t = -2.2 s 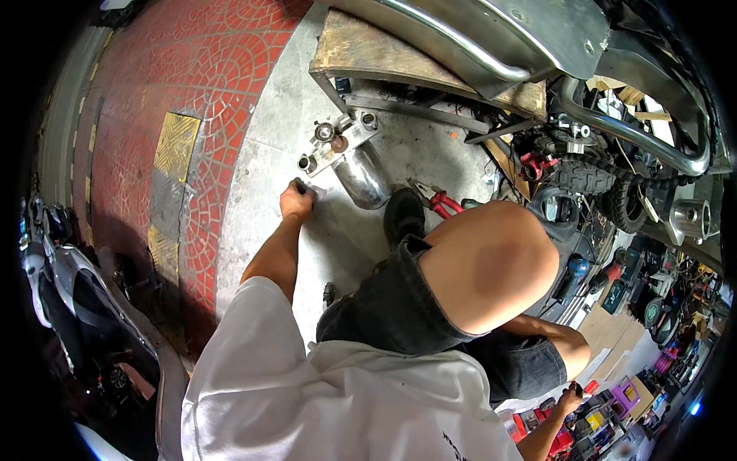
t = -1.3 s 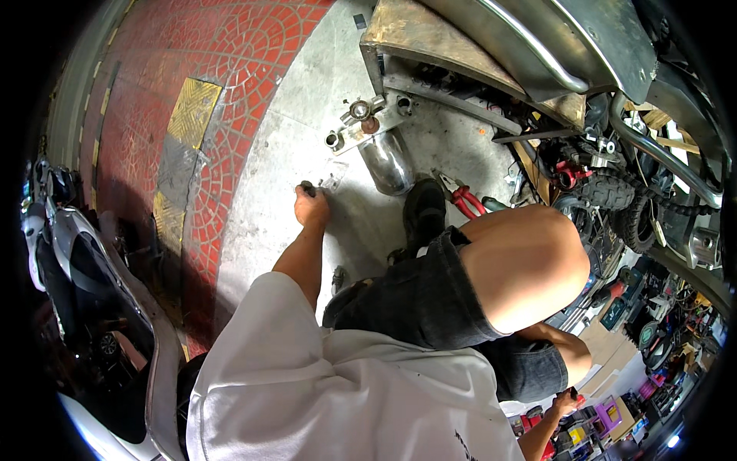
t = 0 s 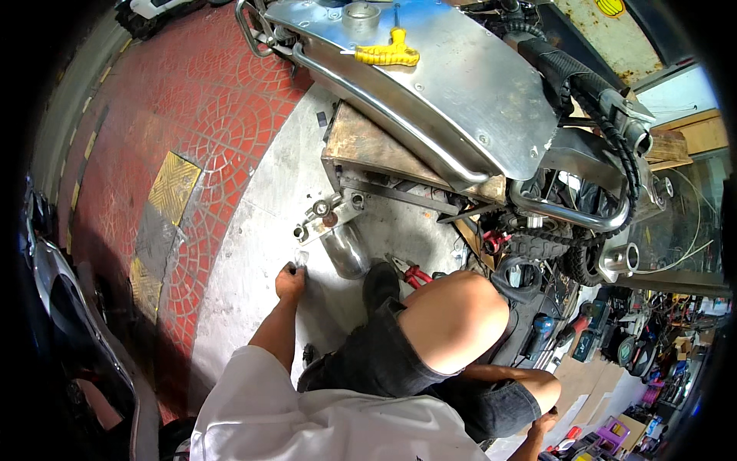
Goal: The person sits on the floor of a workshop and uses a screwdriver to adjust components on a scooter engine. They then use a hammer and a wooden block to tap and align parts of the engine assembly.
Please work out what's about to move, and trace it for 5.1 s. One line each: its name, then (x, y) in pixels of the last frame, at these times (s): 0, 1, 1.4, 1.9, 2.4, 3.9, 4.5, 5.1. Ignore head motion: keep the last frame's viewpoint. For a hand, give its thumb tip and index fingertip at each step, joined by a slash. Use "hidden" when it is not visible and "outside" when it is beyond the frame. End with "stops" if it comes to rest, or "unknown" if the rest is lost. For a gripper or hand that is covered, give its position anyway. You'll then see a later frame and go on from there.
left hand: (300, 266)/(293, 266) (306, 274)/(291, 283) (289, 278)/(285, 284) (291, 271)/(287, 279) (289, 273)/(287, 278) (294, 258)/(303, 260) (264, 280)/(269, 275) (218, 229)/(223, 224)
right hand: (544, 400)/(543, 400) (552, 405)/(556, 402) (557, 404)/(560, 401) (556, 408)/(558, 404) (552, 408)/(556, 405) (549, 419)/(552, 414) (539, 398)/(539, 396) (456, 385)/(457, 386)

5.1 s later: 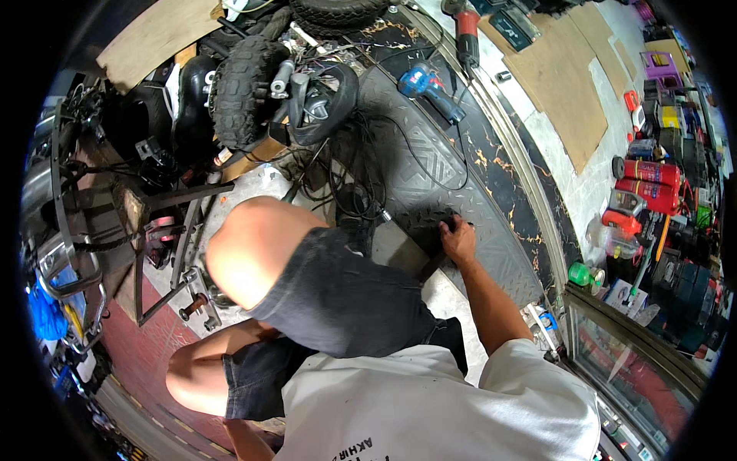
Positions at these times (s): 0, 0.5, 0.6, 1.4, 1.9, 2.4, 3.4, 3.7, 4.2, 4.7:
yellow T-handle driver: (75, 316) (75, 316) (75, 316) (75, 316) (75, 316) (74, 316) (52, 283) (40, 275) hidden hidden
silver fork clamp with steering stem: (56, 236) (56, 236) (56, 236) (56, 236) (56, 236) (56, 236) (56, 236) (56, 236) (56, 236) (141, 118)
left hand: (203, 374)/(204, 366) (203, 378)/(205, 369) (217, 380)/(220, 372) (246, 370)/(253, 366) (108, 351)/(107, 352) (91, 325)/(89, 326) (71, 329)/(64, 326) (48, 258)/(50, 259) unknown
right hand: (443, 224)/(450, 220) (417, 249)/(425, 245) (417, 254)/(425, 251) (481, 189)/(483, 193) (471, 227)/(471, 231) (505, 150)/(505, 154) (64, 305)/(40, 252) unknown

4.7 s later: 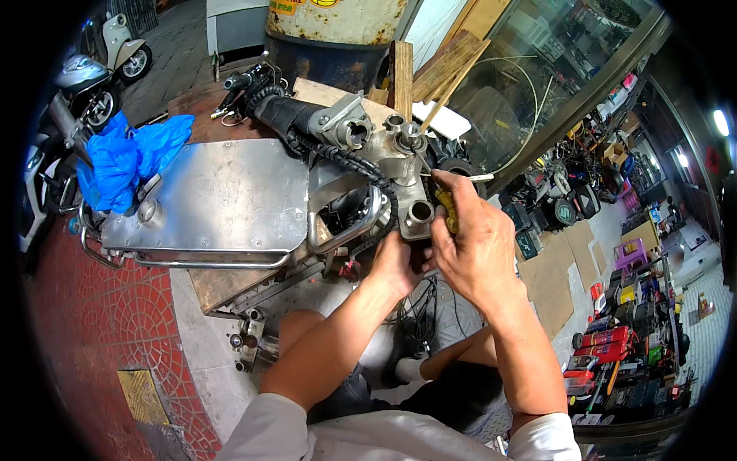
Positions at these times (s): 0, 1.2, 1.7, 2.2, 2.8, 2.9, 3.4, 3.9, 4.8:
yellow T-handle driver: (444, 201) (469, 172) (445, 164) (474, 197) (468, 188) (459, 174) (478, 183) (468, 183) (466, 175)
silver fork clamp with steering stem: (416, 205) (440, 204) (445, 205) (450, 204) (449, 204) (453, 202) (449, 204) stops
left hand: (415, 224)/(430, 228) (374, 161)/(416, 163) (384, 163)/(425, 168) (377, 166)/(425, 167) (391, 160)/(424, 158) (388, 161)/(427, 162) (385, 158)/(433, 164) (380, 168)/(428, 164) (377, 162)/(423, 166)
right hand: (443, 216)/(442, 176) (474, 187)/(464, 164) (459, 182)/(453, 160) (454, 168)/(446, 162) (447, 195)/(455, 164) (457, 182)/(459, 163) (518, 120)/(447, 157) (460, 196)/(461, 171) (470, 184)/(479, 164)

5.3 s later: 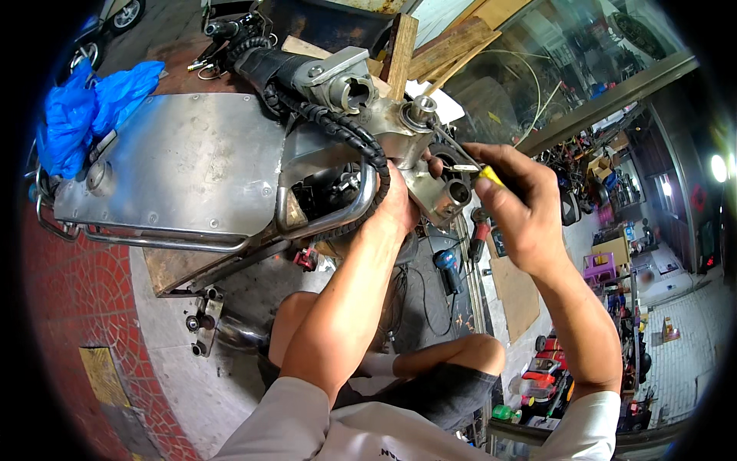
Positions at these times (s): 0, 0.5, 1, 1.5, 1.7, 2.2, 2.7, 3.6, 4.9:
yellow T-handle driver: (488, 174) (469, 162) (472, 160) (481, 170) (479, 171) (479, 190) (455, 147) hidden (204, 197)
silver fork clamp with steering stem: (438, 194) (436, 191) (440, 193) (439, 194) (437, 195) (429, 195) (424, 189) (425, 177) (425, 177)
left hand: (379, 136)/(423, 148) (378, 137)/(420, 145) (389, 140)/(426, 148) (387, 138)/(424, 143) (383, 138)/(422, 144) (390, 135)/(425, 143) (380, 165)/(417, 176) (440, 118)/(412, 119) (160, 111)/(161, 121)
right hand: (481, 192)/(469, 158) (476, 179)/(482, 166) (480, 171)/(480, 162) (484, 161)/(476, 165) (479, 163)/(472, 166) (460, 202)/(468, 157) (495, 197)/(486, 150) (499, 198)/(494, 184) (343, 322)/(335, 300)

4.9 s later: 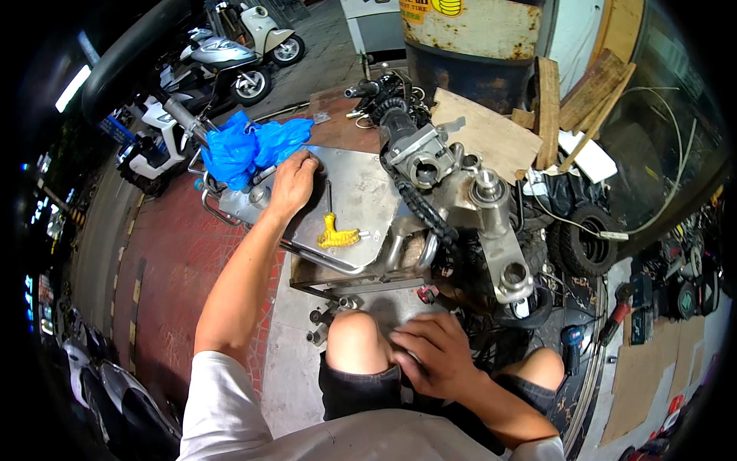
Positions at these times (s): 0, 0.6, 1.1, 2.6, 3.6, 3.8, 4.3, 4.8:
left hand: (310, 160)/(314, 166) (279, 177)/(293, 176) (248, 239)/(260, 253) (669, 338)/(663, 358) unknown
right hand: (402, 355)/(398, 334) (429, 345)/(427, 334) (589, 447)/(588, 445) unknown

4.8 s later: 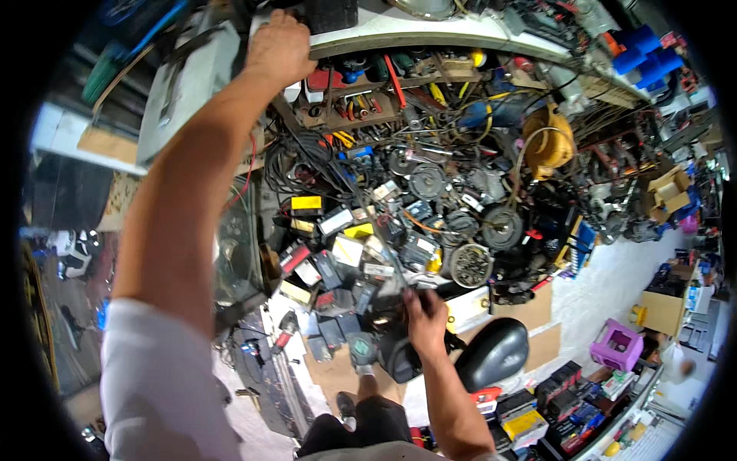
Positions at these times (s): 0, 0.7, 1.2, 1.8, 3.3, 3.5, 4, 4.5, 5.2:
long dark screwdriver: (397, 269) (261, 448) outside (143, 439) (117, 362) (114, 354) hidden hidden (122, 358)
wooden-handled hammer: (252, 398) (252, 398) (252, 398) (252, 398) (252, 398) (252, 398) (252, 398) (255, 392) (226, 391)
left hand: (311, 58)/(294, 33) (260, 420)/(259, 412) outside (135, 439)/(139, 432) (101, 372)/(106, 371) (91, 367)/(94, 361) (89, 342)/(93, 339) unknown
right hand: (408, 293)/(409, 306) (304, 444)/(307, 426) (258, 424)/(243, 410) (230, 404)/(230, 394) (250, 386)/(255, 388) (252, 389)/(256, 389) (248, 387)/(254, 388) (257, 393)/(265, 396) (230, 393)/(237, 392)

